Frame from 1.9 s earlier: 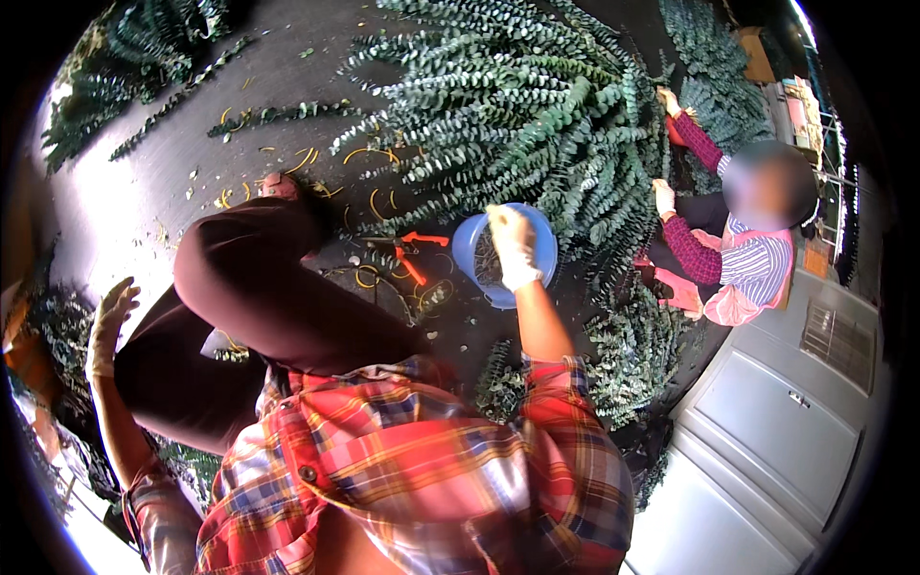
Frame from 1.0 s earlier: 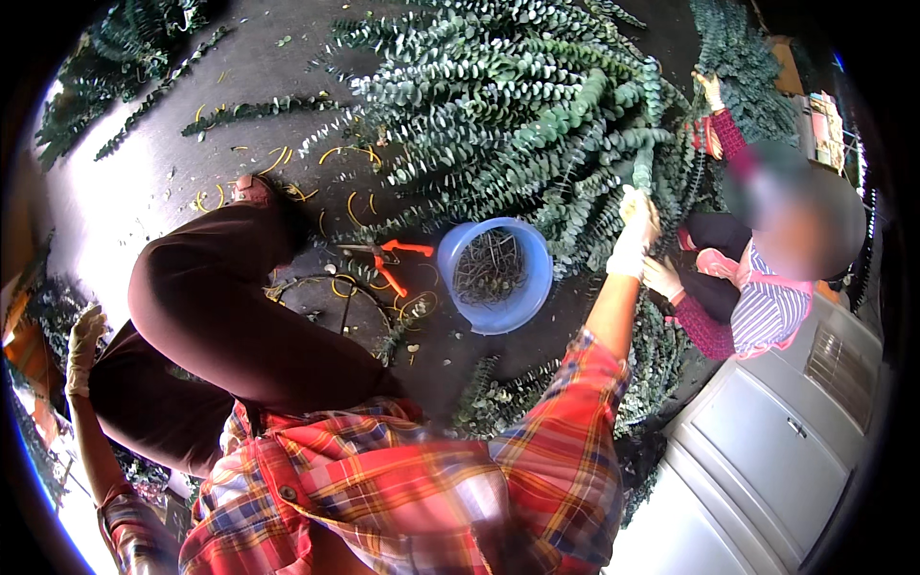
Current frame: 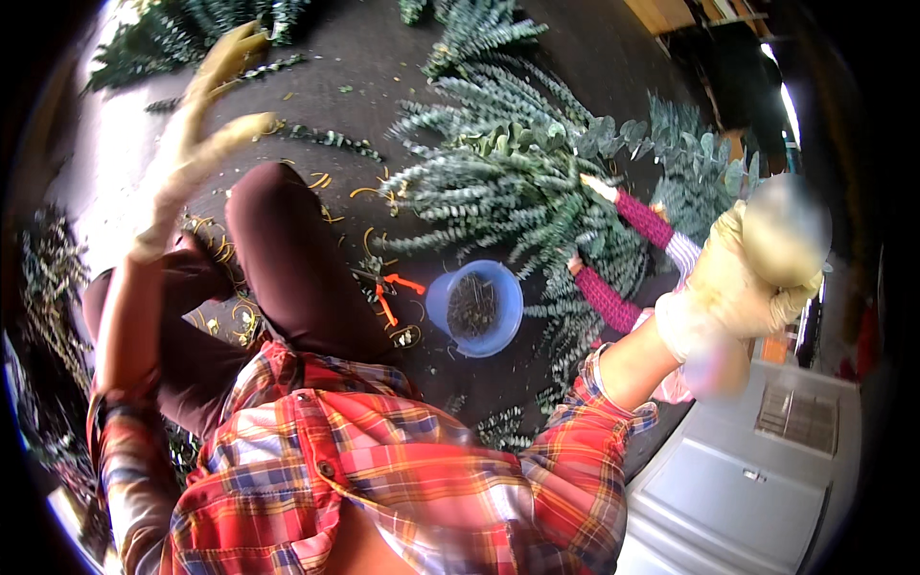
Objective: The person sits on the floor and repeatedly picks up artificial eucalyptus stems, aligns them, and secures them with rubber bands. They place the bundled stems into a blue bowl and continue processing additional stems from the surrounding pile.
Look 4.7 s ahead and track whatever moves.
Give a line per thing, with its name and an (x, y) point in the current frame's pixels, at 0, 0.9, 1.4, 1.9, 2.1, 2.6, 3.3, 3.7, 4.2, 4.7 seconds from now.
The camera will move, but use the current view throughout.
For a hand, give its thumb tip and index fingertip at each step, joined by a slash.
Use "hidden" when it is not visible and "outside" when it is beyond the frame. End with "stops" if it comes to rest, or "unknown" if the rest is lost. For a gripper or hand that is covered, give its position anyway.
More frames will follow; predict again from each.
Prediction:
long eucalyptus stem: (618, 141) (281, 115) (114, 438) (202, 271) (230, 238) (507, 284) (88, 388) (170, 439) hidden hidden
left hand: (264, 123)/(254, 36) (267, 184)/(306, 180) (152, 445)/(155, 436) (186, 364)/(165, 334) (176, 343)/(160, 316) (180, 350)/(176, 336) (131, 431)/(117, 417) (235, 463)/(247, 475) (228, 482)/(232, 494) (128, 312)/(134, 317)
right hand: (811, 294)/(813, 259) (389, 170)/(374, 161) (290, 184)/(283, 185) (172, 311)/(173, 289) (293, 182)/(282, 165) (459, 203)/(460, 176) (163, 293)/(150, 265) (255, 200)/(245, 198) (96, 379)/(87, 387) (236, 70)/(231, 59)

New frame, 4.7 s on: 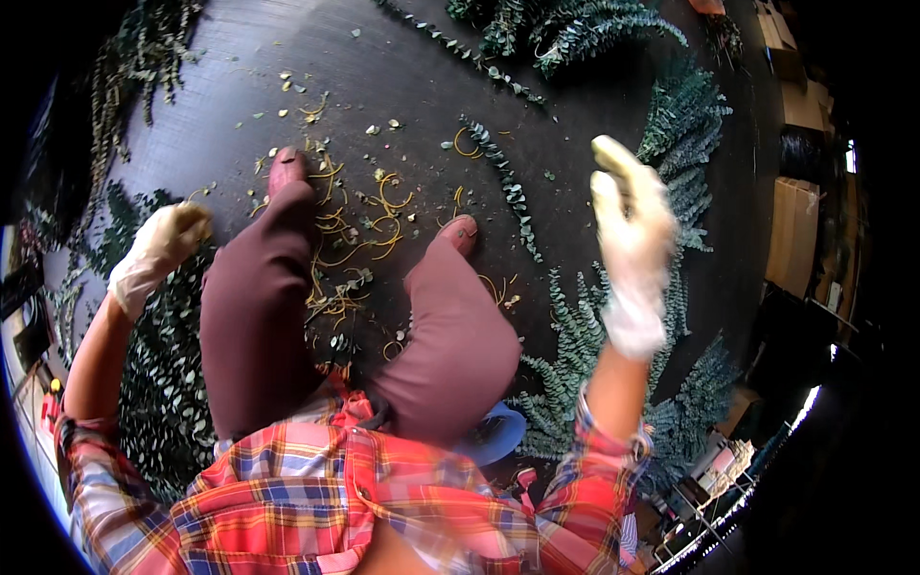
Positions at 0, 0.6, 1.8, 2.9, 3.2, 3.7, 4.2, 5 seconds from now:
dark eucalyptus stem: (509, 183) (507, 160) (354, 67) (253, 58) (265, 50) hidden hidden hidden
slender eucalyptus stem: (463, 53) (463, 53) (340, 57) (218, 79) (231, 74) hidden hidden hidden
wide eucalyptus bunch: hidden hidden outside outside outside (336, 35) (339, 74) (332, 81)
eucalyptus bunch: hidden hidden hidden outside outside (423, 50) (428, 60) (420, 38)
left hand: (205, 225)/(207, 230) (371, 174)/(371, 178) (373, 113)/(377, 119) (271, 94)/(279, 104) (278, 88)/(288, 98) (343, 94)/(341, 95) (350, 114)/(350, 112) (357, 134)/(363, 124)
right hand: (597, 188)/(602, 161) (496, 180)/(499, 165) (389, 132)/(388, 124) outside outside (375, 164)/(382, 151) (407, 141)/(411, 137) (410, 119)/(407, 125)

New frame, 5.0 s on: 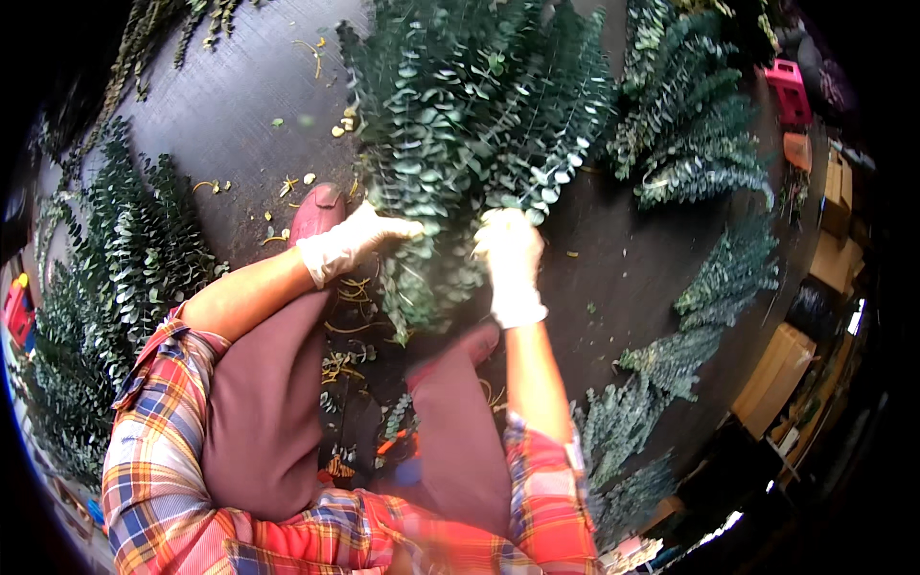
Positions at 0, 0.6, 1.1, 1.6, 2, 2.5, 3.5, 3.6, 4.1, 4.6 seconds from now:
wide eucalyptus bunch: (417, 137) (353, 39) stops
eucalyptus bunch: (546, 122) (476, 194) (472, 201) (451, 195) (415, 208) (408, 187) (431, 90) (428, 94) (436, 87) (436, 87)
dark eucalyptus bunch: (661, 101) (661, 101) (661, 101) (661, 101) (661, 101) (661, 101) (654, 111) (653, 108) (606, 122) (535, 146)
metal wire hooks: hidden hidden hidden (423, 340) (422, 347) (413, 339) (584, 163) (583, 157) (511, 246) (464, 311)
left hand: (422, 222)/(432, 201) (417, 268)/(395, 235) (431, 256)/(420, 226) (440, 245)/(449, 230) (373, 218)/(380, 218) (372, 207)/(376, 206) (407, 165)/(387, 139) (401, 165)/(374, 131) (486, 159)/(496, 181) (482, 182)/(489, 191)
right hand: (490, 223)/(483, 227) (459, 300)/(455, 294) (481, 291)/(468, 282) (473, 282)/(458, 275) (436, 308)/(433, 306) (426, 293)/(426, 297) (600, 148)/(610, 138) (600, 143)/(608, 131) (526, 241)/(519, 227) (483, 305)/(463, 305)

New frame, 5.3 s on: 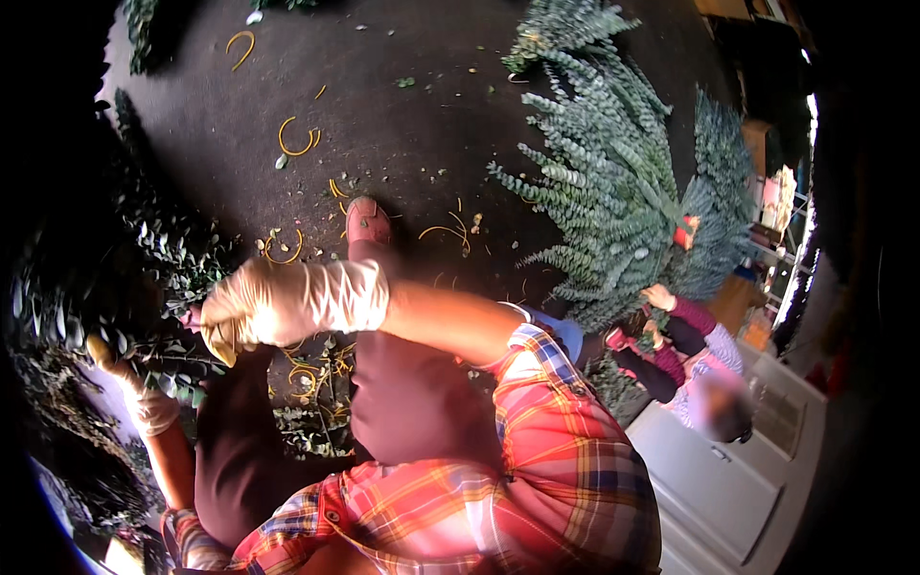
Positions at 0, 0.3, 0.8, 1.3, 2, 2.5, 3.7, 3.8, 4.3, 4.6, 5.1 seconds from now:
dark eucalyptus bunch: (72, 273) hidden outside outside outside outside (89, 193) (81, 139) stops
splayed eucalyptus bunch: (161, 1) (161, 1) (161, 1) (161, 1) (161, 1) (161, 1) (161, 1) (161, 1) (144, 26) (164, 0) (164, 53)
metal wire hooks: (338, 396) (407, 459) (525, 538) (510, 535) (499, 524) (667, 402) hidden hidden hidden hidden hidden
left hand: (120, 308)/(124, 290) (91, 405)/(84, 361) outside outside outside (359, 543)/(315, 498) (141, 195)/(109, 169) (148, 142)/(118, 126) (131, 64)/(136, 71) (175, 32)/(183, 36) (237, 150)/(236, 146)
right hand: (212, 350)/(225, 364) outside (536, 540)/(518, 533) (546, 530)/(514, 526) (503, 542)/(483, 523) (681, 400)/(675, 391) (427, 129)/(423, 130) (361, 88)/(354, 80) (240, 39)/(232, 48) (222, 23)/(217, 37) (230, 140)/(244, 148)

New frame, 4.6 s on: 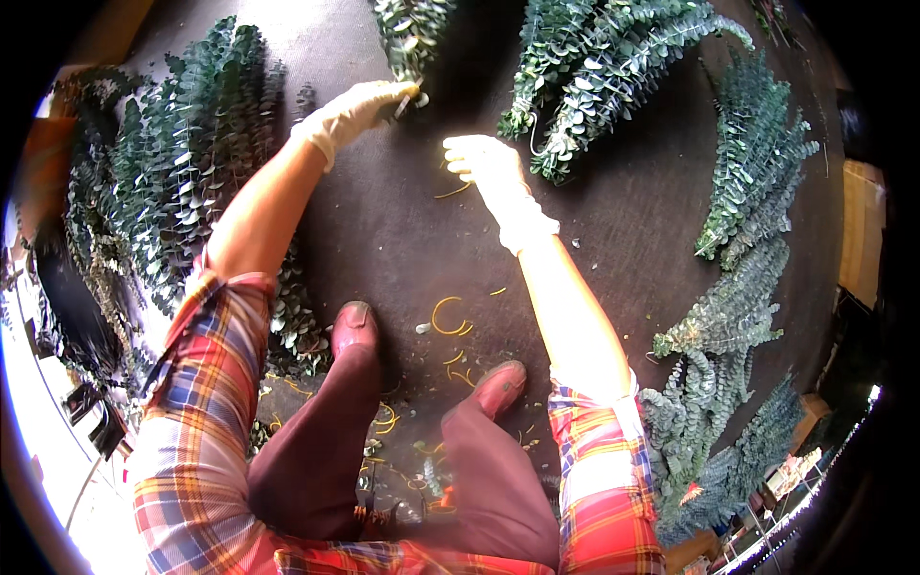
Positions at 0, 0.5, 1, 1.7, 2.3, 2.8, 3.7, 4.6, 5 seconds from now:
splayed eucalyptus bunch: (413, 32) (376, 143) (318, 159) (327, 166) (327, 166) (327, 166) (327, 166) hidden hidden
eucalyptus bunch: (546, 60) (546, 60) (545, 55) (467, 143) (393, 141) (441, 158) (441, 158) hidden hidden
curved eucalyptus bunch: (611, 86) (611, 86) (611, 86) (611, 86) (599, 105) (577, 128) (574, 224) (491, 216) (613, 184)
left hand: (405, 88)/(411, 93) (397, 320)/(397, 298) (361, 317)/(359, 301) (451, 268)/(453, 251) (396, 267)/(384, 240) (465, 276)/(459, 252) (508, 331)/(503, 280) (403, 295)/(403, 255) (499, 321)/(524, 307)
right hand: (461, 145)/(446, 150) (396, 300)/(404, 310) (524, 136)/(520, 136) (448, 327)/(446, 338) (577, 195)/(571, 205) (529, 228)/(533, 239) (492, 366)/(494, 373) (495, 557)/(506, 547) (505, 543)/(509, 546)

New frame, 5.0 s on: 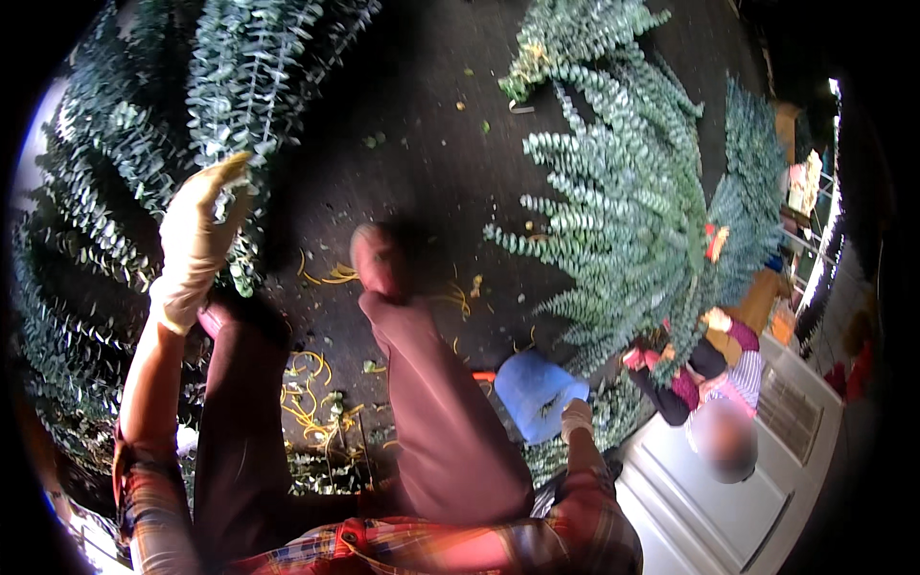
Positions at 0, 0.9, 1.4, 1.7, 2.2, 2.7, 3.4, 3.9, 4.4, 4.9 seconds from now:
green eucalyptus bunch: hidden outside outside outside (279, 18) (267, 18) (267, 18) hidden hidden hidden
pale eucalyptus bunch: (575, 36) (575, 36) (575, 36) (575, 36) (575, 36) (565, 18) (485, 77) (275, 27) (293, 33) (201, 96)
left hand: (241, 199)/(243, 166) (258, 89)/(262, 54) (286, 37)/(320, 51) (260, 53)/(299, 58) (276, 91)/(282, 95) (275, 146)/(248, 121) (464, 171)/(461, 147) (308, 104)/(306, 96) (344, 112)/(335, 107) (191, 154)/(191, 149)
right hand: (566, 400)/(573, 399) outside (320, 138)/(317, 155) (345, 103)/(335, 126) (466, 37)/(456, 35) (541, 72)/(538, 79) (441, 251)/(428, 243) (384, 224)/(379, 223) (411, 180)/(413, 184) (570, 343)/(570, 337)

